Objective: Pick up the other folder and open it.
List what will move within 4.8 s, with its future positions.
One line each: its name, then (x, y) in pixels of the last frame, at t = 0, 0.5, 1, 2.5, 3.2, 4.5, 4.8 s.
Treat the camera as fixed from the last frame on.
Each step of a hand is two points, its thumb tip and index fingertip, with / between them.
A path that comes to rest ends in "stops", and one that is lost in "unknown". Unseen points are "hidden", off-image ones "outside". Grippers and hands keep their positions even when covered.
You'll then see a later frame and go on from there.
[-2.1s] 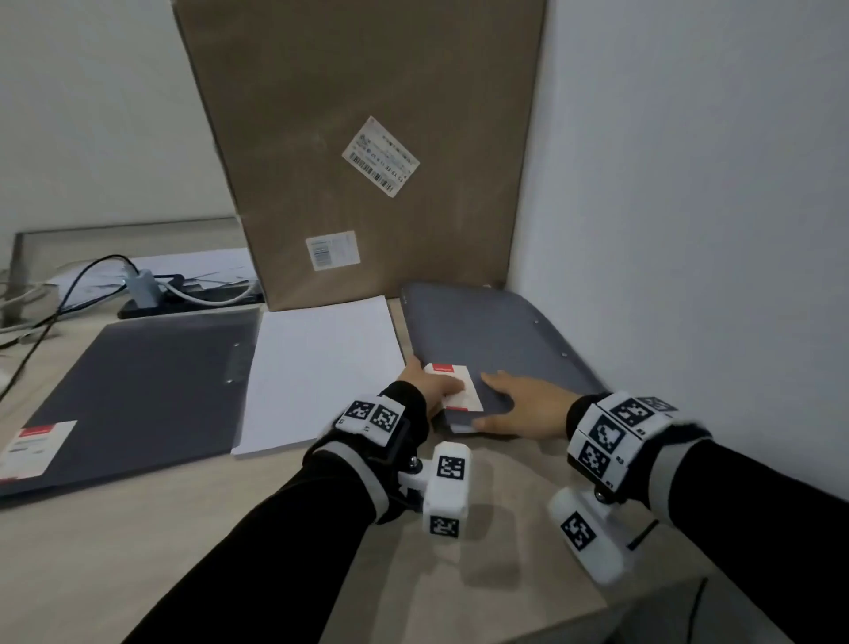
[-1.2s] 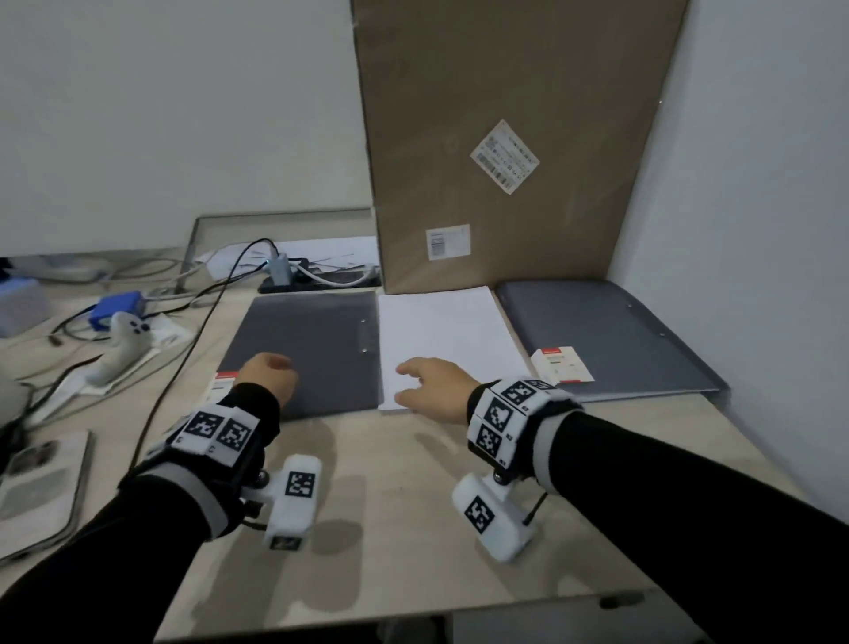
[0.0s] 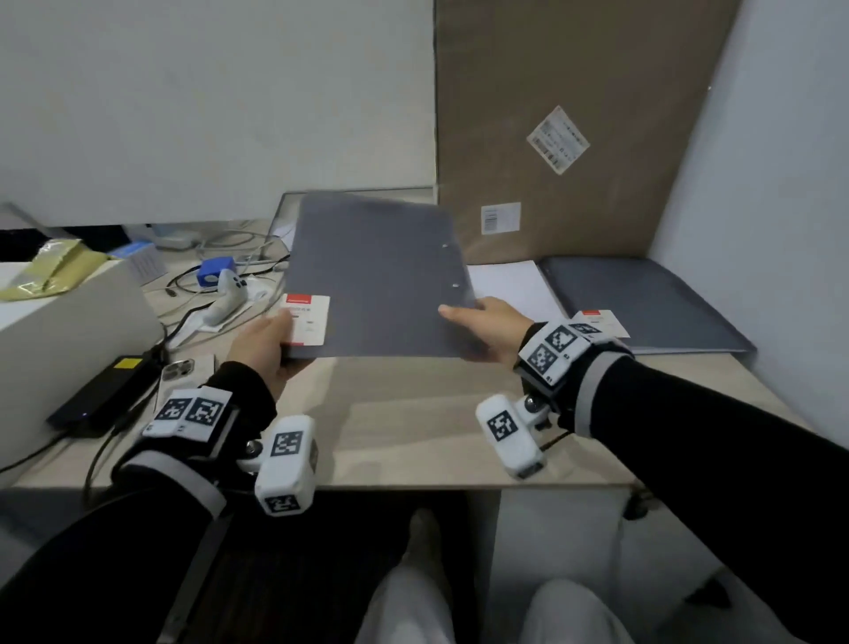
gray folder with red-white label: (378, 279) (587, 360) (725, 515) (615, 475) (618, 482) (575, 493) (575, 500)
left hand: (290, 314)/(309, 312) (493, 408)/(495, 401) (694, 567)/(653, 516) (394, 486)/(396, 411) (405, 492)/(406, 415) (583, 468)/(567, 412) (579, 471)/(566, 410)
right hand: (433, 308)/(456, 311) (690, 413)/(674, 381) outside/(827, 540) (503, 506)/(506, 423) (503, 507)/(504, 424) (606, 440)/(605, 393) (596, 414)/(605, 373)

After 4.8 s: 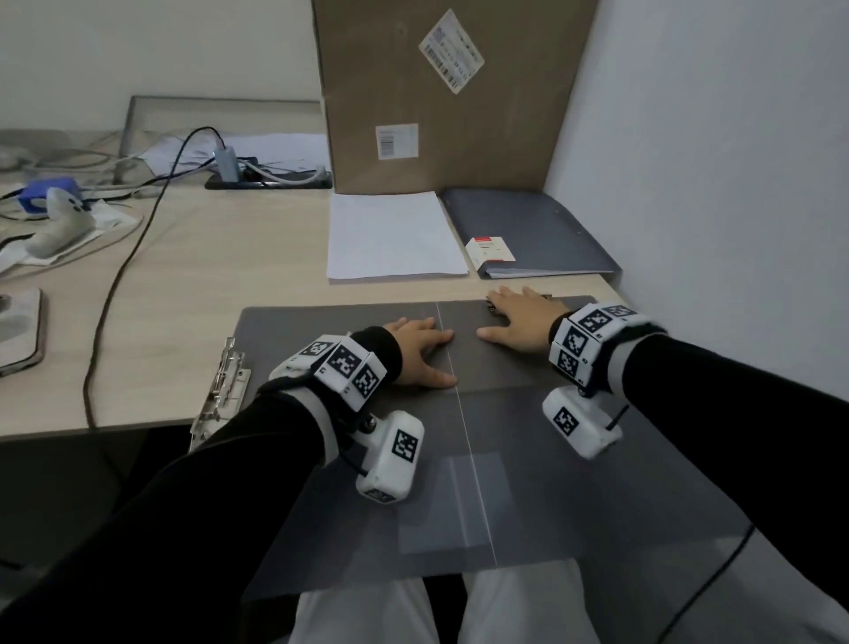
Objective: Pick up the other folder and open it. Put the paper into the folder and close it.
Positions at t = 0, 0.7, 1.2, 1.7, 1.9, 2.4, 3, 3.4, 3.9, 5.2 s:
gray folder with red-white label: (462, 414) (453, 421) (431, 408) (433, 404) (433, 404) (433, 404) (433, 404) (433, 404) (433, 404) (485, 340)
stack of white paper: (393, 235) (393, 235) (393, 235) (392, 236) (393, 238) (395, 237) (388, 217) (396, 158) (387, 233) (343, 339)
left hand: (455, 381)/(449, 328) (450, 385)/(448, 330) (434, 370)/(422, 323) (346, 251)/(318, 241) (356, 248)/(331, 243) (344, 221)/(342, 227) (328, 223)/(333, 222) (310, 215)/(317, 191) (328, 298)/(316, 296) (202, 355)/(208, 346)
right hand: (475, 330)/(488, 293) (557, 265)/(551, 273) (561, 290)/(561, 271) (438, 251)/(454, 238) (438, 254)/(458, 245) (426, 251)/(456, 250) (439, 231)/(455, 235) (459, 176)/(449, 160) (455, 300)/(441, 274) (422, 369)/(414, 369)

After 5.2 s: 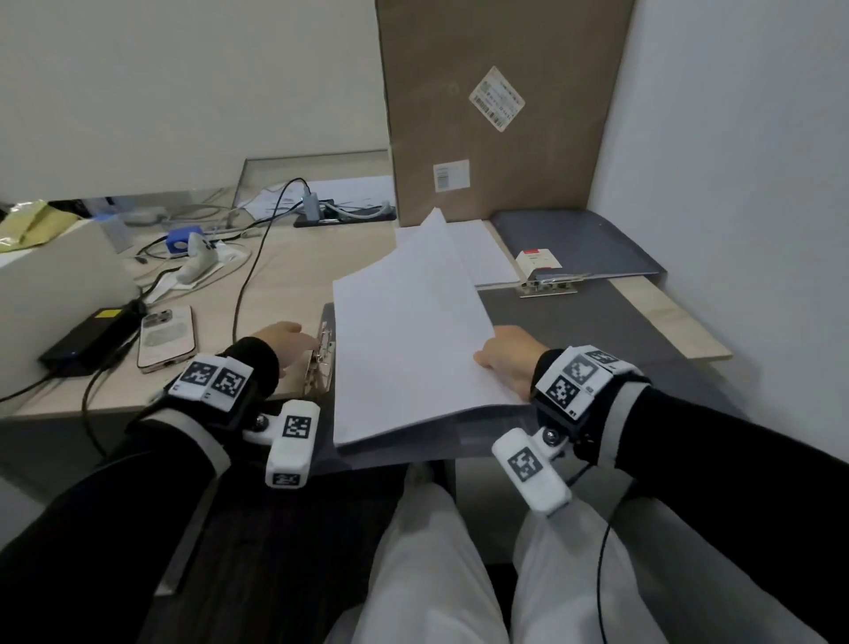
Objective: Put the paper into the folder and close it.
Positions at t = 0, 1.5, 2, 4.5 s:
gray folder with red-white label: (537, 339) (499, 380) (504, 360) (499, 389)
stack of white paper: (414, 339) (408, 377) (394, 378) (401, 346)
stack of white paper: (475, 252) (475, 252) (475, 252) (457, 229)
left hand: (315, 344)/(316, 340) (354, 380)/(346, 347) (345, 365)/(330, 330) (416, 253)/(404, 262)
right hand: (484, 355)/(477, 357) (452, 376)/(491, 373) (387, 423)/(397, 343) (500, 273)/(500, 282)

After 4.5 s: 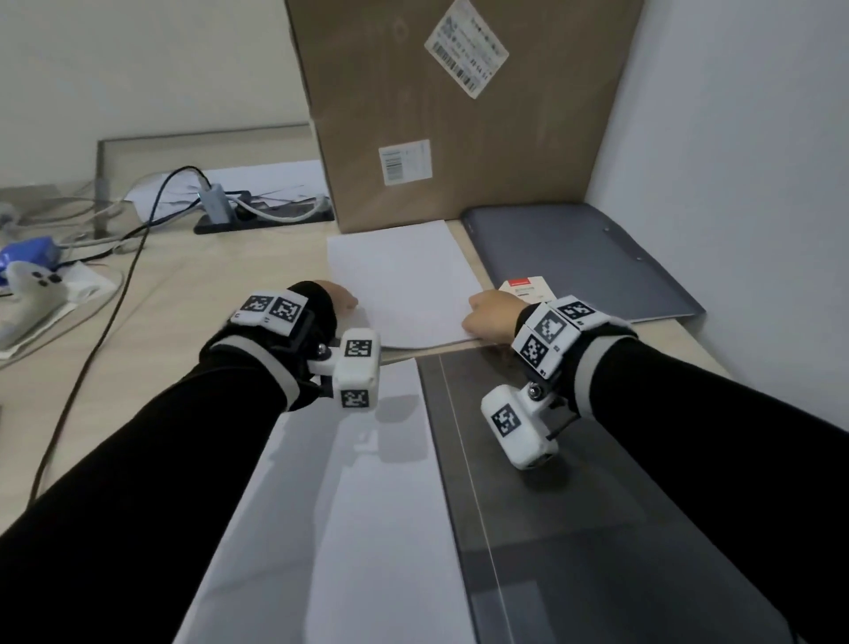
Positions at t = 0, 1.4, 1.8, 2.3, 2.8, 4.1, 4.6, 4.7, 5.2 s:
gray folder with red-white label: (478, 498) (516, 560) (468, 586) outside stops
stack of white paper: (405, 284) (691, 401) (669, 471) (535, 551) outside outside outside outside outside
left hand: (353, 294)/(339, 301) (518, 543)/(489, 457) (474, 610)/(467, 501) (393, 529)/(393, 502) (435, 624)/(409, 585) outside/(419, 536) (415, 638)/(408, 545) (413, 642)/(405, 551) (412, 627)/(406, 542)
right hand: (477, 319)/(476, 329) (797, 461)/(760, 440) (767, 533)/(740, 521) (613, 552)/(599, 514) (688, 611)/(697, 627) (726, 575)/(742, 604) (745, 612)/(713, 551) (758, 609)/(723, 599) (730, 624)/(717, 605)

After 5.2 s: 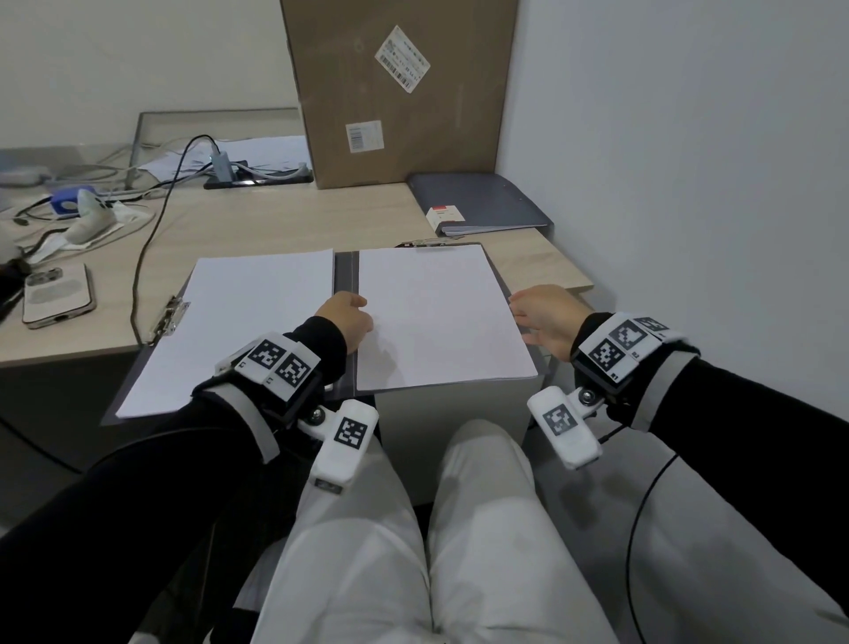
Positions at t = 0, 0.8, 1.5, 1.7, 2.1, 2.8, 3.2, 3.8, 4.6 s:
gray folder with red-white label: (346, 316) (346, 316) (350, 310) (347, 322) (345, 332) (348, 317) (345, 320) (329, 301) (446, 272)
stack of white paper: (241, 319) (241, 319) (241, 319) (241, 319) (241, 319) (241, 319) (241, 319) (282, 272) hidden
stack of white paper: (438, 313) (439, 324) (438, 333) (438, 334) (440, 333) (438, 314) stops
left hand: (363, 323)/(361, 302) (431, 230)/(438, 221) (418, 211)/(417, 218) (395, 236)/(387, 245) (393, 245)/(387, 246) (254, 267)/(255, 258) (171, 333)/(140, 337) (129, 136)/(151, 151) (375, 306)/(364, 326)
right hand: (515, 314)/(508, 304) (452, 260)/(466, 249) (447, 263)/(467, 260) (445, 265)/(466, 260) (447, 264)/(469, 255) (361, 287)/(373, 250) (341, 322)/(367, 303) (255, 162)/(272, 194) (518, 243)/(495, 237)

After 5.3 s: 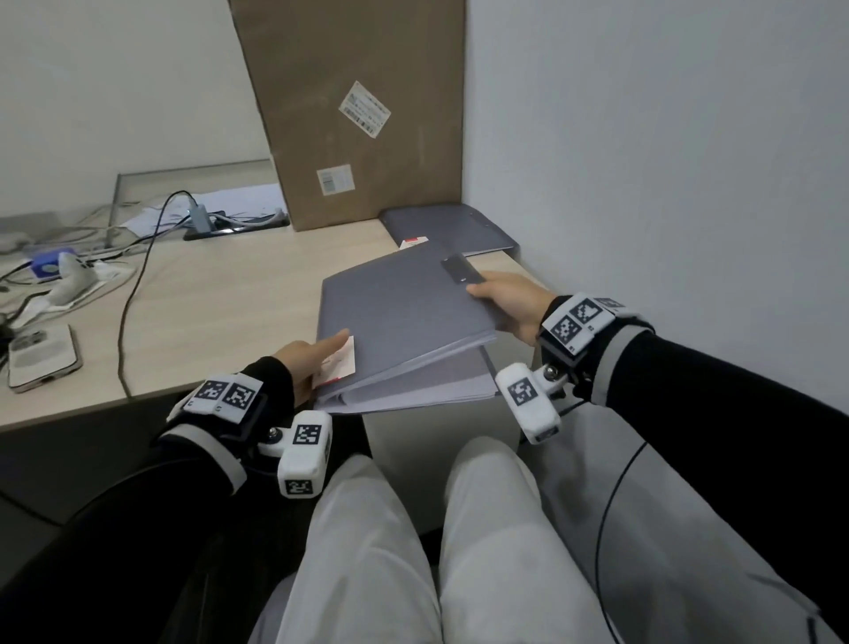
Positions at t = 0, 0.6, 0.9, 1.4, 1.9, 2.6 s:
gray folder with red-white label: (402, 319) (387, 303) (390, 316) (370, 308) (420, 236) (436, 223)
stack of white paper: (438, 385) (406, 363) (429, 381) hidden hidden hidden
left hand: (350, 332)/(344, 358) (313, 366)/(319, 321) (347, 376)/(355, 353) (300, 349)/(313, 344) (367, 269)/(374, 259) (424, 258)/(405, 251)
right hand: (469, 295)/(452, 287) (452, 278)/(452, 264) (462, 315)/(454, 316) (455, 331)/(439, 315) (470, 258)/(477, 254) (447, 247)/(458, 243)

